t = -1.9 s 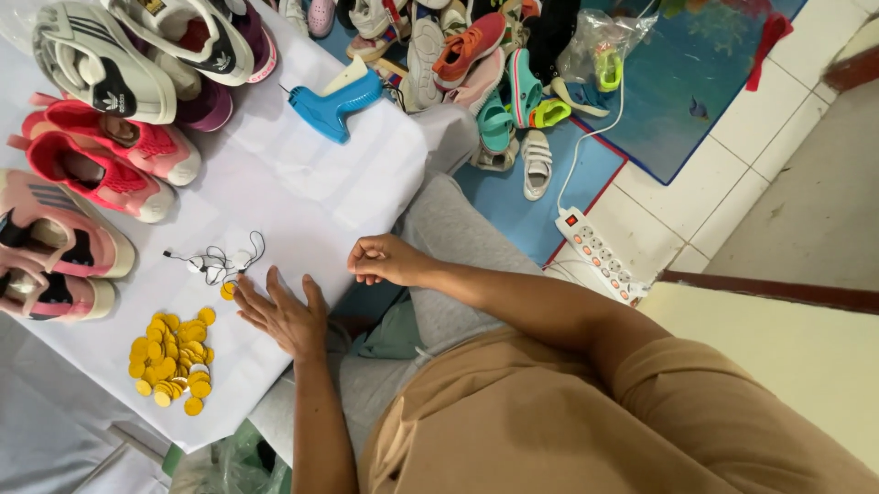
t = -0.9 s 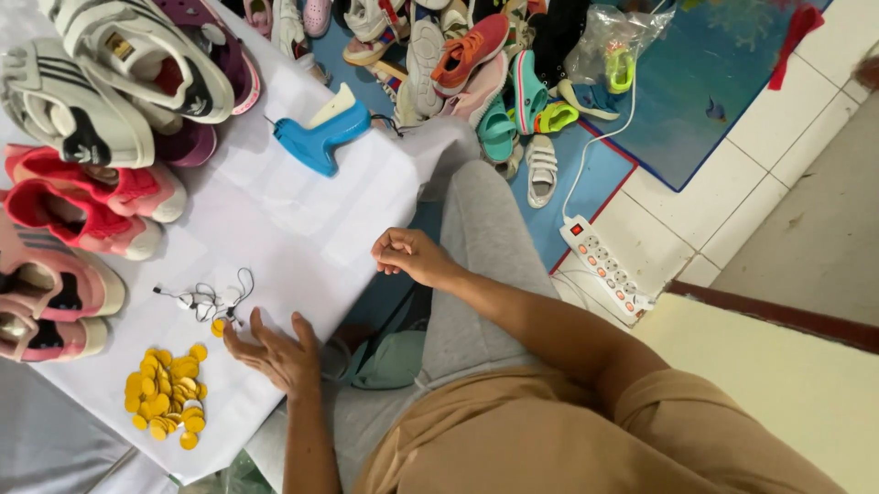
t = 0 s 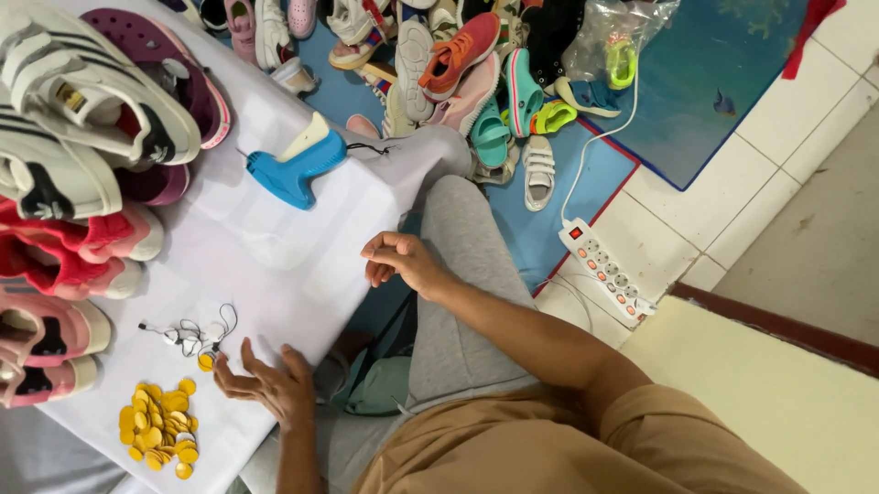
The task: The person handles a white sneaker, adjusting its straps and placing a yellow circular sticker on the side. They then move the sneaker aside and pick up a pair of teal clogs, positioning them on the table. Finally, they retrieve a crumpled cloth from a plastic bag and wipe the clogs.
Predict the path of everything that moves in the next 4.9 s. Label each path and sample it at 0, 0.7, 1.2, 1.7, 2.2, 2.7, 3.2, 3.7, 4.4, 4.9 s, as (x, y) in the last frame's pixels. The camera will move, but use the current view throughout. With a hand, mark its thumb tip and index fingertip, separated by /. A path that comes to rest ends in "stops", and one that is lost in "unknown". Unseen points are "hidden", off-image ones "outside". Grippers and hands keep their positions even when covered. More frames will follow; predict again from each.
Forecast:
teal clog: (490, 134) (490, 134) (490, 134) (506, 123) (519, 129) (520, 230) (470, 288) (304, 393) (298, 386) (302, 376)
teal clog: (522, 91) (522, 91) (522, 91) (535, 89) (553, 87) (556, 185) (495, 202) (277, 402) (285, 387) (290, 366)
left hand: (283, 349)/(249, 340) (431, 187)/(435, 172) (443, 185)/(446, 178) (444, 185)/(445, 181) (441, 185)/(443, 180) (412, 202)/(414, 204) (398, 387)/(397, 378) (365, 411)/(294, 396) (362, 413)/(287, 410) (365, 405)/(292, 401)
right hand: (367, 254)/(365, 260) (501, 185)/(498, 184) (507, 163)/(530, 147) (510, 113)/(515, 95) (550, 126)/(551, 118) (552, 216)/(555, 211) (513, 258)/(512, 242) (343, 391)/(321, 386) (365, 377)/(337, 352) (374, 357)/(343, 349)

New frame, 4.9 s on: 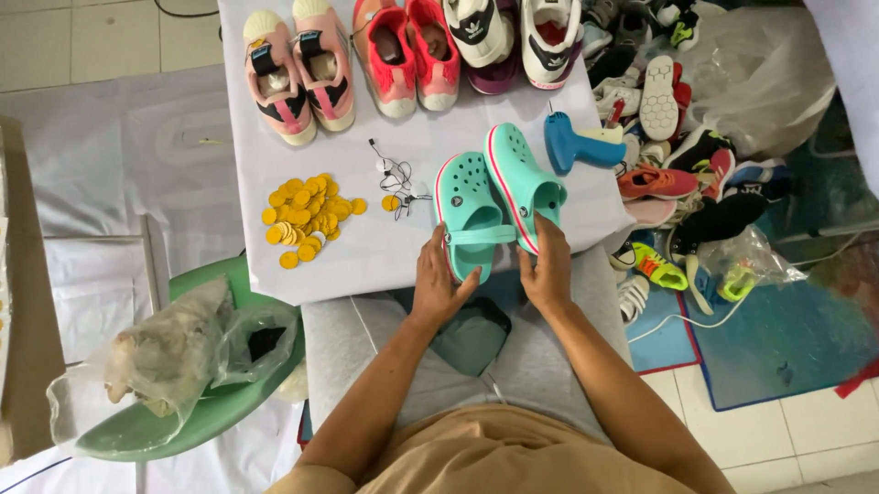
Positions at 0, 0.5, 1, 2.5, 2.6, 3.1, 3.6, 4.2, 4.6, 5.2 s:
teal clog: (468, 215) (458, 208) (463, 205) (462, 187) (464, 187) (446, 196) stops
left hand: (481, 271)/(442, 225) (480, 261)/(435, 224) (483, 255)/(438, 220) (486, 259)/(452, 203) (487, 260)/(453, 204) (426, 218)/(430, 201) (435, 212)/(419, 186) (436, 209)/(421, 180) (442, 220)/(429, 193) (438, 222)/(412, 195)
right hand: (518, 247)/(530, 215) (512, 249)/(514, 216) (508, 247)/(510, 224) (503, 236)/(516, 202) (488, 246)/(517, 200) (486, 246)/(510, 209) (486, 248)/(509, 210) (486, 247)/(511, 213) (486, 242)/(507, 210) (502, 236)/(508, 213)

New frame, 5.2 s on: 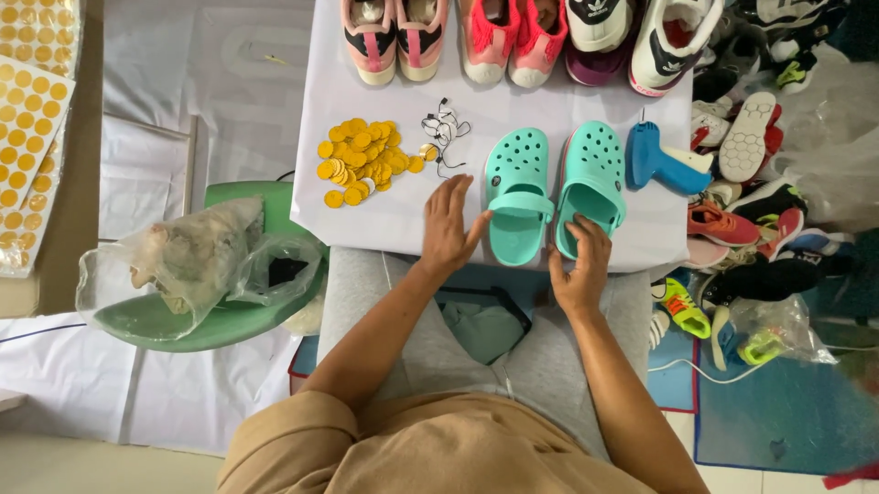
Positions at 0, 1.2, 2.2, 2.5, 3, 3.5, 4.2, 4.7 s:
round yellow tag on black string: (429, 152) (429, 152) (429, 152) (429, 152) (439, 152) (449, 124) hidden hidden
left hand: (492, 211)/(473, 174) (463, 201)/(442, 166) (464, 200)/(447, 166) (458, 197)/(452, 195) (434, 152)/(433, 149) (431, 107)/(435, 113) (455, 166)/(450, 140) (446, 177)/(439, 148)

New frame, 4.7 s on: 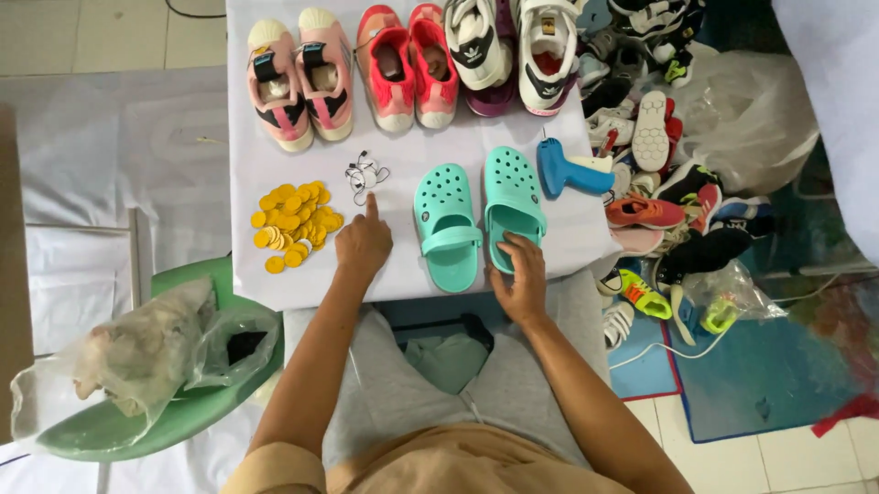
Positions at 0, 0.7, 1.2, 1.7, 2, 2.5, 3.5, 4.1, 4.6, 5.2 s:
teal clog: (448, 226) (448, 226) (448, 226) (448, 226) (448, 226) (448, 226) (448, 226) (448, 226) (430, 240) (427, 239)
left hand: (379, 223)/(369, 199) (400, 228)/(401, 201) (407, 249)/(407, 224) (409, 243)/(416, 233) (411, 244)/(416, 239) (414, 246)/(418, 243) (411, 246)/(415, 244) (387, 269)/(402, 259) (427, 258)/(401, 247) (436, 261)/(418, 232)
right hand: (492, 265)/(496, 244) (492, 269)/(496, 248) (490, 271)/(496, 248) (489, 270)/(493, 246) (490, 272)/(491, 247) (489, 272)/(492, 247) (489, 277)/(489, 246) (482, 284)/(485, 253) (470, 291)/(476, 260) (470, 295)/(476, 263)

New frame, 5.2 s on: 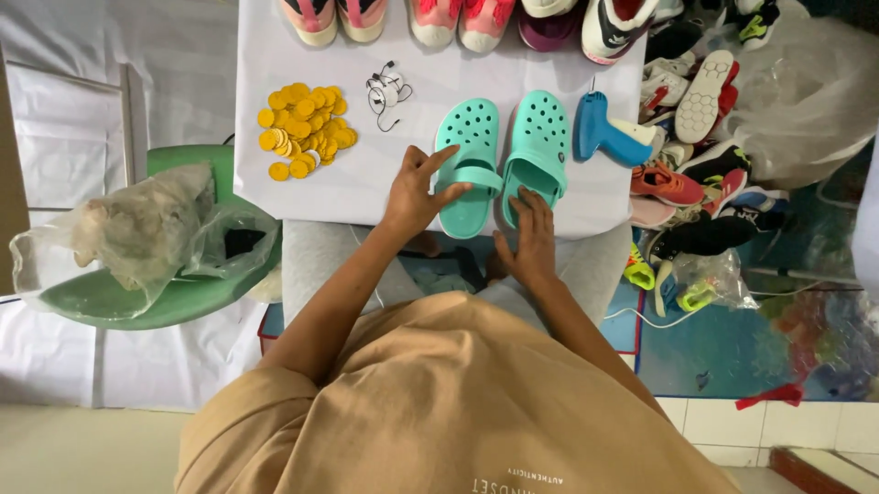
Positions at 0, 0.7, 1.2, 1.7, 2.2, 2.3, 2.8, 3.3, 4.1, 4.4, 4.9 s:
teal clog: (467, 165) (491, 171) (477, 176) (476, 179) (476, 178) (476, 178) (443, 180) stops
round yellow tag on black string: hidden hidden hidden hidden hidden hidden hidden (402, 258) (347, 264) (387, 245) (420, 218)
left hand: (467, 187)/(454, 149) (471, 176)/(467, 146) (432, 185)/(437, 143) (436, 173)/(425, 145) (437, 187)/(432, 148) (437, 188)/(436, 150) (441, 191)/(421, 160) (410, 235)/(419, 210) (337, 240)/(343, 226) (372, 240)/(385, 235) (386, 232)/(397, 229)
right hand: (493, 230)/(509, 198) (500, 234)/(516, 200) (503, 237)/(516, 203) (505, 238)/(519, 204) (502, 236)/(517, 203) (502, 236)/(516, 201) (520, 244)/(530, 204) (432, 264)/(420, 222) (377, 245)/(377, 260) (393, 222)/(389, 232) (461, 201)/(454, 205)

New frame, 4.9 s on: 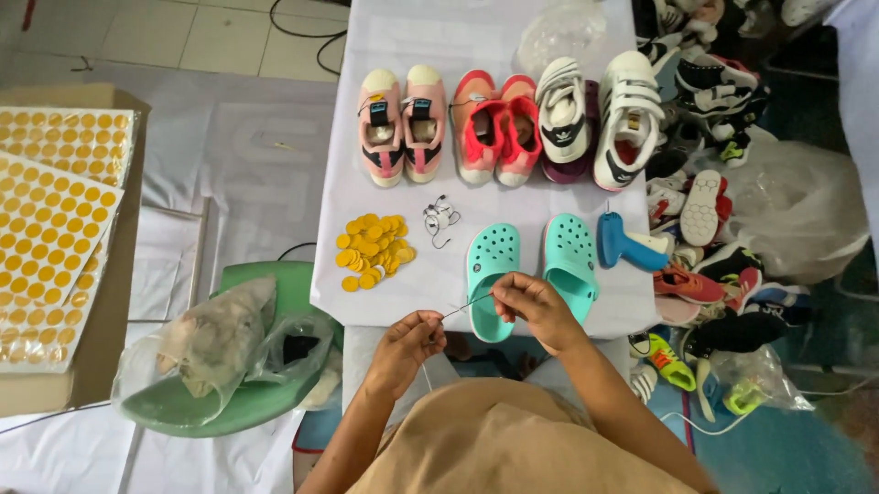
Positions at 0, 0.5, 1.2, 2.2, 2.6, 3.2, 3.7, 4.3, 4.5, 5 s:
round yellow tag on black string: (463, 307) (483, 289) (456, 295) (394, 318) (395, 299) (376, 293) stops
clear plastic bag of crumpled cloths: (199, 350) (199, 350) (199, 350) (199, 350) (199, 350) (199, 350) (199, 350) (189, 362) (168, 381) (204, 371)
left hand: (432, 322)/(441, 319) (410, 297)/(418, 290) (401, 293)/(413, 289) (447, 310)/(438, 281) (418, 326)/(419, 313) (286, 380)/(292, 371) (224, 413)/(264, 398) (237, 390)/(208, 398) (225, 420)/(189, 419) (265, 411)/(225, 403)
right hand: (498, 291)/(492, 295) (557, 283)/(548, 274) (544, 279)/(533, 274) (450, 288)/(428, 276) (451, 297)/(440, 261) (418, 281)/(407, 252) (223, 247)/(223, 203) (331, 352)/(322, 349) (328, 344)/(317, 339) (307, 346)/(294, 342)

